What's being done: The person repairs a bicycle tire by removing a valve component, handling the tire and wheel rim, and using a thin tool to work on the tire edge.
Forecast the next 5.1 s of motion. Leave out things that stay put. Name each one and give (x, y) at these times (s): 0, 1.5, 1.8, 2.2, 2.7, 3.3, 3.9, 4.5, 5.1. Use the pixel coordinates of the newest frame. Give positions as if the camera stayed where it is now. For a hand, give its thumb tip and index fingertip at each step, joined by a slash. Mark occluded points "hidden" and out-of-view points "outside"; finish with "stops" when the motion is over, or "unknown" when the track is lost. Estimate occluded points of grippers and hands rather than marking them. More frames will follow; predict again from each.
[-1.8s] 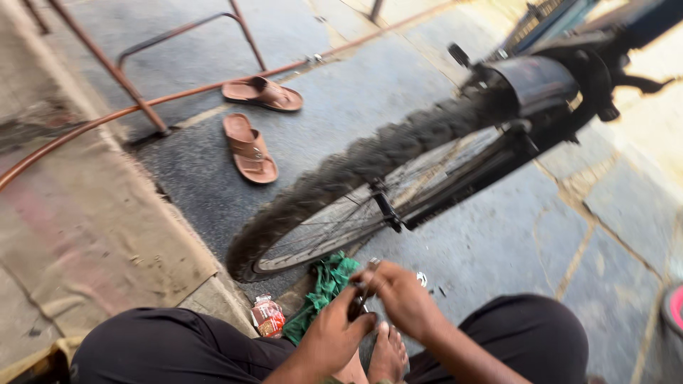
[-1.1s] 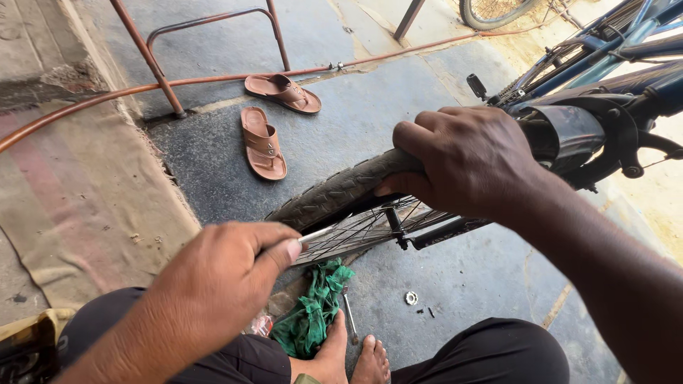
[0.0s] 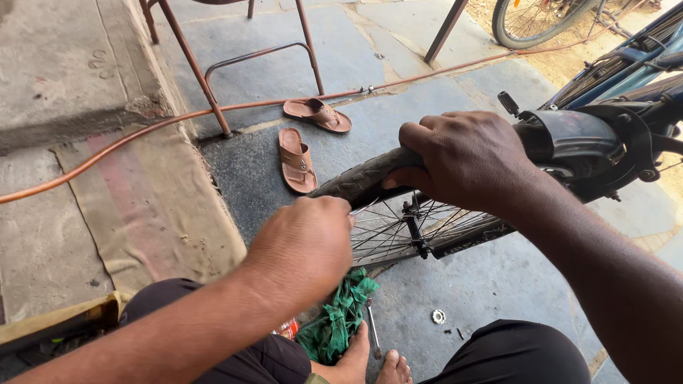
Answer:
bicycle with knobby black front tire: (438, 187) (463, 187) (449, 232) (460, 263) (444, 251) (399, 254) (414, 247) (400, 243) (399, 245)
metal tire lever: hidden (348, 243) (478, 356) (494, 382) (473, 310) (436, 300) (401, 291) (400, 287) (399, 283)
left hand: (342, 224)/(331, 231) (354, 264)/(352, 228) outside/(443, 365) (393, 251)/(357, 204) (378, 279)/(356, 270) (370, 270)/(348, 261) (373, 268)/(350, 260) (375, 262)/(354, 256) (370, 264)/(348, 255)
right hand: (386, 185)/(424, 155) (452, 220)/(475, 159) (453, 363)/(424, 345) outside (478, 326)/(466, 296) (439, 260)/(431, 257) (435, 319)/(417, 293) (428, 271)/(420, 271) (447, 293)/(432, 285)

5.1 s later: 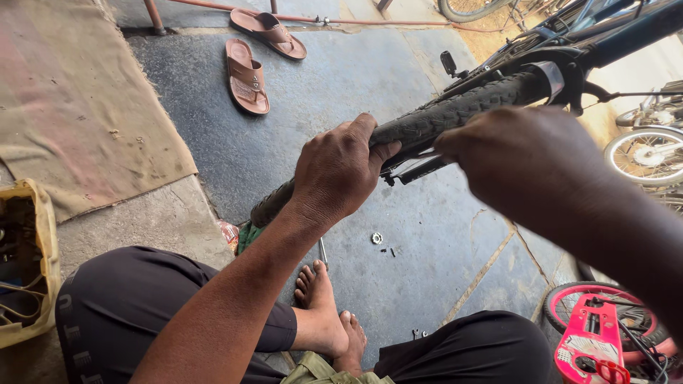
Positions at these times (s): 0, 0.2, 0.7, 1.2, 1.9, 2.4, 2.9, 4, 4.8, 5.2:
metal tire lever: (427, 155) (426, 154) (424, 151) (436, 147) (453, 142) (441, 143) (429, 144) hidden hidden hidden
right hand: (478, 154)/(454, 158) (484, 153)/(458, 152) (466, 169)/(457, 160) (489, 146)/(479, 153) (482, 136)/(482, 142) (481, 123)/(472, 133) (464, 165)/(455, 157) (467, 124)/(457, 128) (465, 131)/(458, 132) (461, 124)/(459, 120)

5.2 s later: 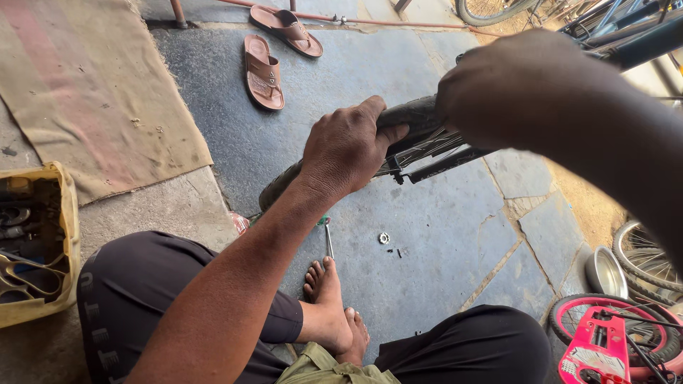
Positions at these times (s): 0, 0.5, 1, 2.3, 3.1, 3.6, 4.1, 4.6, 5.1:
bicycle with knobby black front tire: (416, 130) (423, 131) (419, 128) (418, 125) (419, 127) (421, 127) (417, 145) (423, 140) (422, 136)
left hand: (404, 126)/(380, 125) (404, 124)/(378, 125) (403, 124)/(377, 123) (403, 124)/(379, 124) (403, 121)/(376, 120) (403, 120)/(375, 119) (406, 181)/(386, 160) (403, 132)/(405, 126) (399, 122)/(401, 125)
right hand: (476, 124)/(474, 120) (495, 132)/(481, 138) (474, 126)/(470, 118) (472, 145)/(459, 155) (488, 149)/(466, 155) (472, 151)/(470, 160) (459, 144)/(464, 157) (457, 157)/(457, 156) (451, 156)/(456, 161)

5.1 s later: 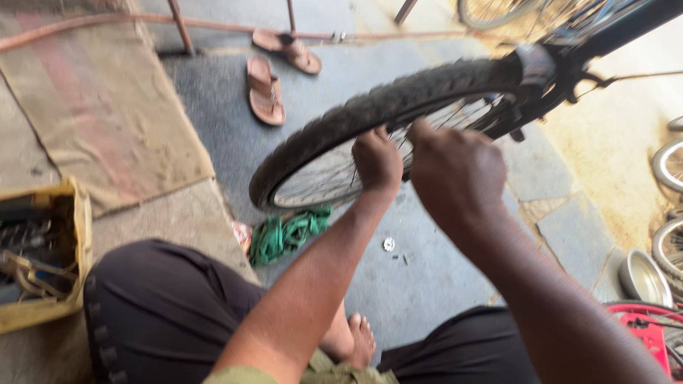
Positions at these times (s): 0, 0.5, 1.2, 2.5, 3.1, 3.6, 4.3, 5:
bicycle with knobby black front tire: (390, 126) (397, 122) (394, 125) (414, 137) (432, 131) (423, 130) (415, 125) (421, 105)
left hand: (381, 120)/(385, 123) (381, 124)/(384, 125) (380, 127)/(379, 133) (369, 148)/(367, 126) (378, 142)/(371, 141) (332, 179)/(323, 172) (350, 142)/(343, 151) (349, 136)/(327, 158)
right hand: (416, 142)/(423, 147) (426, 152)/(431, 153) (427, 149)/(428, 147) (431, 149)/(431, 149) (433, 143)/(434, 150) (433, 144)/(434, 148) (435, 149)/(433, 156) (430, 137)/(434, 149)

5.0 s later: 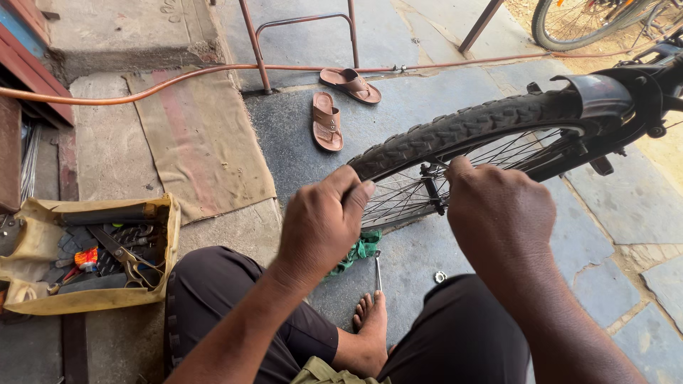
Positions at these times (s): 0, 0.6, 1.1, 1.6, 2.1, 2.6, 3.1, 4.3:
bicycle with knobby black front tire: (448, 149) (438, 156) (433, 159) (428, 165) (430, 164) (447, 155) (433, 157) (433, 150)
metal tire lever: (442, 164) (438, 164) (438, 166) (436, 170) (484, 158) (539, 145) (463, 139) hidden
left hand: (376, 181)/(357, 201) (383, 254)/(372, 221) (397, 198)/(396, 215) (375, 205)/(379, 214) (355, 199)/(329, 178) (417, 148)/(384, 155) (412, 153)/(381, 159) (409, 156)/(378, 159)
right hand: (462, 178)/(468, 189) (460, 181)/(465, 191) (460, 183)/(465, 187) (457, 183)/(462, 189) (470, 157)/(476, 154) (527, 153)/(534, 158) (484, 123)/(490, 127) (539, 115)/(552, 123)

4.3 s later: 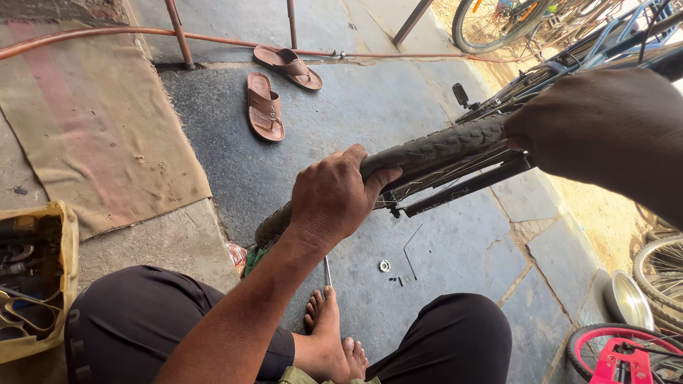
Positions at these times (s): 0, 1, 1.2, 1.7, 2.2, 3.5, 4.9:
bicycle with knobby black front tire: (422, 165) (423, 161) (432, 161) (478, 158) (480, 153) (475, 155) (466, 148)
metal tire lever: hidden (457, 190) (459, 213) (453, 236) (518, 178) (502, 167) (501, 155)
left hand: (398, 171)/(360, 169) (402, 171)/(363, 148) (407, 170)/(372, 155) (465, 156)/(430, 152) (467, 155)/(427, 159) (464, 155)/(427, 159) (458, 151)/(422, 158)
right hand: (528, 143)/(535, 150) (482, 191)/(479, 185) (491, 226)/(486, 215) (466, 252)/(458, 236) (544, 188)/(536, 174) (534, 177)/(517, 173) (540, 158)/(530, 162)

